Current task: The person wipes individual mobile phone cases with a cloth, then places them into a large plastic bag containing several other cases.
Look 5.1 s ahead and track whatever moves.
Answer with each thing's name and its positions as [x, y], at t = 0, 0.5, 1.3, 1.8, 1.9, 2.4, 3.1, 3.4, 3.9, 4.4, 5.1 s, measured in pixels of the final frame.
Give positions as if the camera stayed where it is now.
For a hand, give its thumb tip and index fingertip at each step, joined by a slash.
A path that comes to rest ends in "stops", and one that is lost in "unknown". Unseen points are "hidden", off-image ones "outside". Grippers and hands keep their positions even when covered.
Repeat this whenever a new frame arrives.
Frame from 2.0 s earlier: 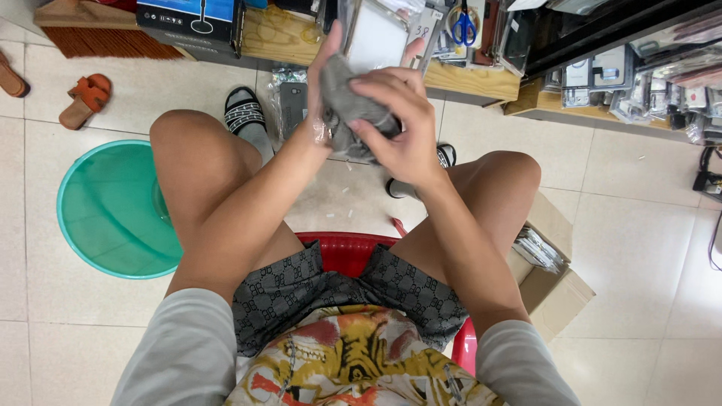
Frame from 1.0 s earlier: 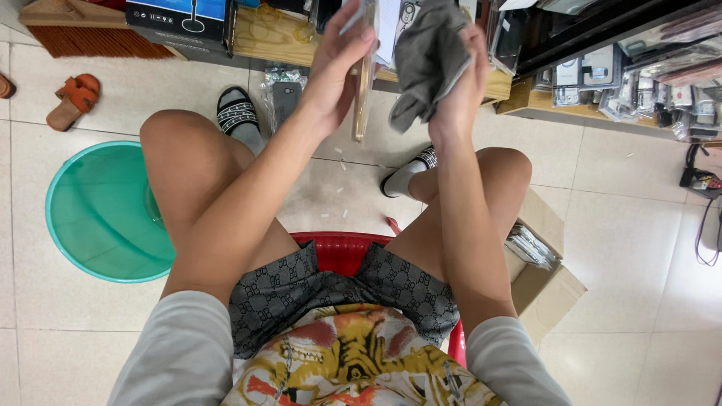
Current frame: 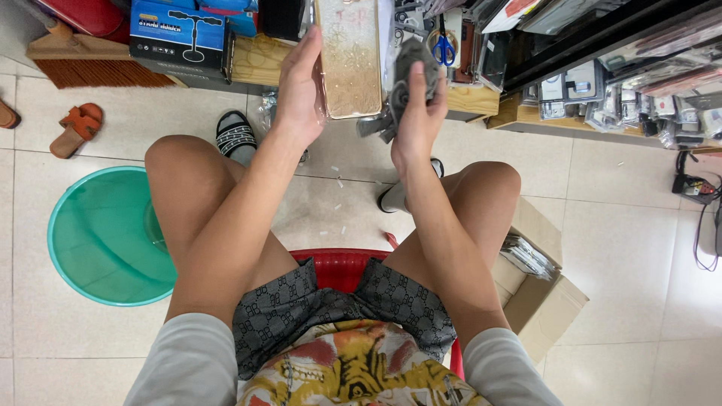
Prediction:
grey cloth: [406, 85] [414, 84] [389, 44] [469, 53] [439, 58] [380, 60] [330, 101] [391, 42] [453, 60] [370, 132] [325, 177]
gold glitter phone case in a clear sleeve: [350, 56] [364, 67] [361, 92] [368, 85] [358, 77] [360, 102] [365, 75] [363, 103] [373, 87] [329, 72] [279, 125]
left hand: [317, 28]/[335, 24] [330, 39]/[373, 47] [348, 59]/[383, 60] [354, 68]/[380, 54] [346, 54]/[374, 52] [342, 57]/[384, 55] [321, 46]/[353, 69] [360, 70]/[371, 44] [366, 84]/[352, 37] [293, 41]/[284, 55] [296, 36]/[337, 53]
right hand: [420, 66]/[422, 60] [442, 78]/[476, 41] [379, 75]/[375, 37] [474, 48]/[489, 20] [441, 74]/[450, 41] [371, 76]/[364, 42] [333, 122]/[318, 105] [377, 68]/[361, 45] [460, 50]/[455, 31] [342, 94]/[360, 116] [293, 147]/[301, 154]

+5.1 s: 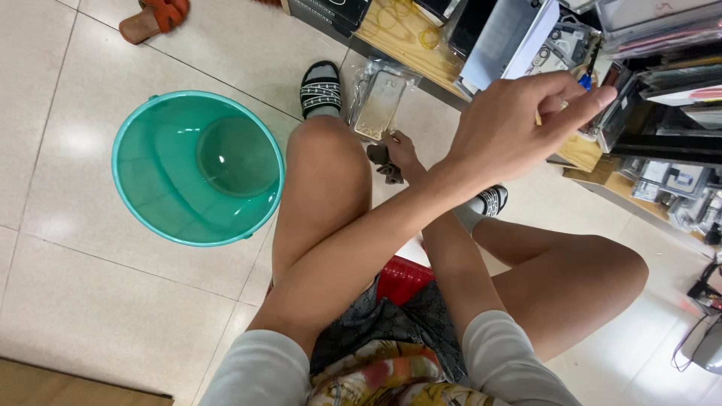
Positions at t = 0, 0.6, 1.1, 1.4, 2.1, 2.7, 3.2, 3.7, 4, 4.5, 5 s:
grey cloth: [386, 164] [511, 91] [521, 114] [452, 55] [215, 157] stops
gold glitter phone case in a clear sleeve: [379, 104] [375, 103] [375, 103] [375, 103] [375, 103] [375, 103] [364, 100] [409, 89] [561, 116] [586, 169] [567, 149]
stack of bagged phone cases: [376, 104] [376, 104] [376, 104] [376, 104] [376, 104] [376, 104] [369, 103] [419, 89] [575, 118] [607, 167] [593, 154]
left hand: [599, 105]/[584, 116] [549, 103]/[539, 55] [589, 129]/[558, 122] [536, 99]/[513, 84] [258, 139]/[260, 124] [470, 124]/[477, 114] [473, 125]/[475, 118] [494, 111]/[480, 74] [564, 76]/[499, 18] [598, 143]/[524, 82] [530, 91]/[543, 82]
right hand: [383, 132]/[384, 139] [535, 106]/[514, 82] [617, 171]/[587, 184] [618, 173]/[568, 150] [511, 141]/[486, 137] [387, 125]/[398, 132] [356, 104]/[377, 116] [400, 98]/[418, 92] [516, 120]/[543, 83] [530, 154]/[624, 122] [567, 177]/[620, 111]

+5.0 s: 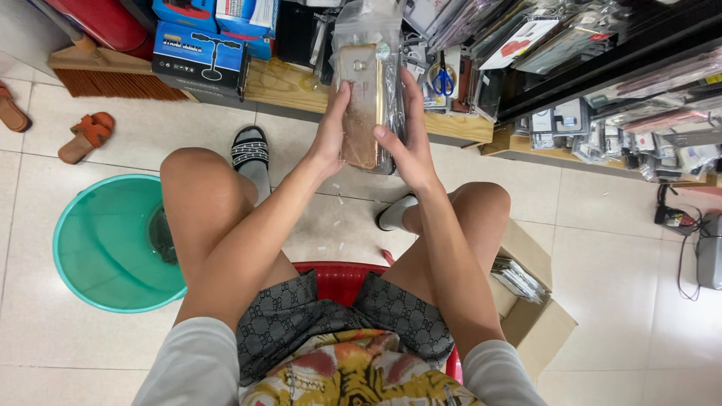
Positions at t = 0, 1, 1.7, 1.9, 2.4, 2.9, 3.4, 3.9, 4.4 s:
gold glitter phone case in a clear sleeve: [359, 107] [350, 97] [325, 102] [318, 110] [334, 110] [319, 108] stops
stack of bagged phone cases: [375, 104] [375, 97] [361, 101] [355, 107] [371, 110] [364, 108] [360, 106] [363, 108] [369, 106]
left hand: [343, 82]/[363, 76] [345, 71]/[402, 85] [336, 71]/[365, 88] [339, 73]/[368, 89] [332, 81]/[370, 95] [328, 83]/[363, 98] [323, 86]/[361, 102] [324, 84]/[360, 94] [323, 85]/[355, 101]
right hand: [378, 129]/[401, 73] [341, 161]/[367, 117] [391, 124]/[394, 117] [392, 125]/[390, 113] [392, 124]/[396, 119] [405, 119]/[400, 118] [379, 127]/[392, 118] [395, 122]/[390, 118] [400, 120]/[397, 115]

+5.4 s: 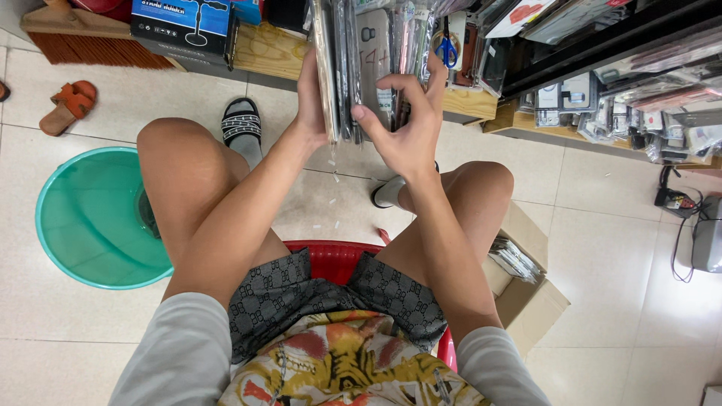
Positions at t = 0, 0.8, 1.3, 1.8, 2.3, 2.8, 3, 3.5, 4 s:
gold glitter phone case in a clear sleeve: [325, 70] [327, 70] [343, 70] [361, 73] [387, 83] [323, 58] [290, 46] [267, 46] [290, 47]
stack of bagged phone cases: [372, 70] [375, 66] [382, 64] [384, 70] [398, 74] [330, 54] [293, 37] [267, 36] [291, 38]
left hand: [324, 40]/[356, 61] [327, 35]/[377, 39] [330, 34]/[366, 32] [351, 49]/[356, 29] [381, 81]/[353, 24] [294, 32]/[308, 20] [245, 18]/[268, 7] [254, 20]/[271, 23] [269, 23]/[305, 30]
right hand: [361, 104]/[380, 88] [383, 92]/[401, 61] [377, 94]/[419, 45] [349, 100]/[419, 44] [372, 96]/[439, 49] [405, 54]/[375, 41] [303, 63]/[301, 67] [262, 62]/[264, 64] [275, 56]/[272, 60]

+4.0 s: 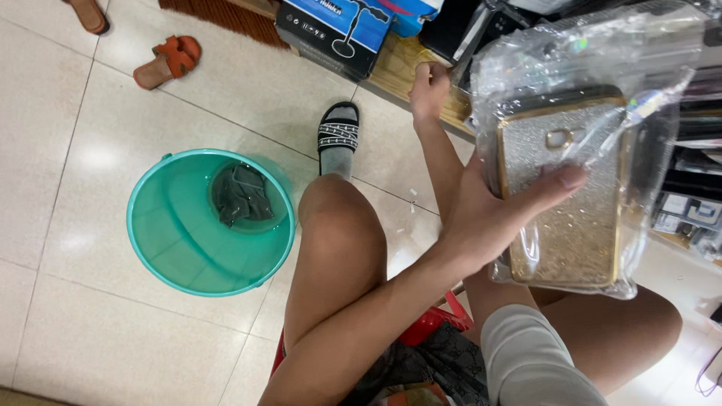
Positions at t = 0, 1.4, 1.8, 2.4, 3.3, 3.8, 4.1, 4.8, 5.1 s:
gold glitter phone case in a clear sleeve: [562, 192] [512, 197] [505, 202] [567, 217] [560, 144] [546, 141] [511, 178] [618, 211] [603, 208]
stack of bagged phone cases: [570, 183] [556, 196] [547, 209] [585, 209] [587, 151] [573, 151] [540, 176] [635, 206] [622, 204]
yellow rubber band: [429, 61] [670, 219] [656, 249] [583, 249] [620, 198] [602, 208] [563, 169] [590, 195] [599, 206]
left hand: [576, 181]/[568, 157] [533, 175]/[546, 168] [522, 191]/[547, 171] [609, 227]/[599, 154] [601, 234]/[606, 213] [562, 202]/[554, 211] [555, 108]/[577, 100] [588, 181]/[573, 128] [601, 246]/[595, 158]
right hand: [415, 78]/[407, 79] [689, 221]/[706, 214] [644, 253]/[668, 239] [573, 233]/[576, 170] [549, 185]/[643, 148] [539, 186]/[612, 151] [519, 205]/[583, 172] [620, 214]/[649, 180] [637, 220]/[599, 171]

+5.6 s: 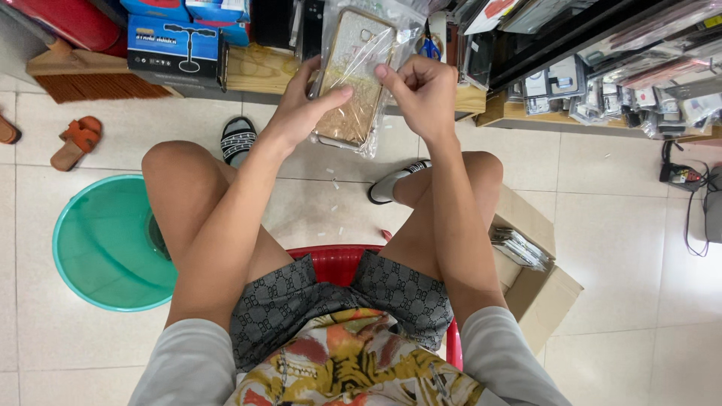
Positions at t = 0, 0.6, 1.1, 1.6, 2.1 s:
gold glitter phone case in a clear sleeve: [352, 79] [309, 54] [365, 78] [343, 109] [343, 106]
stack of bagged phone cases: [359, 77] [335, 46] [379, 50] [346, 73] [345, 70]
yellow rubber band: [359, 77] [321, 57] [382, 59] [348, 75] [353, 76]
left hand: [350, 89]/[330, 56] [312, 74]/[286, 39] [192, 55]/[211, 2] [257, 76]/[281, 23] [251, 84]/[288, 29]
right hand: [379, 67]/[403, 93] [394, 87]/[378, 47] [399, 68]/[433, 30] [381, 109]/[433, 32] [424, 66]/[419, 26]

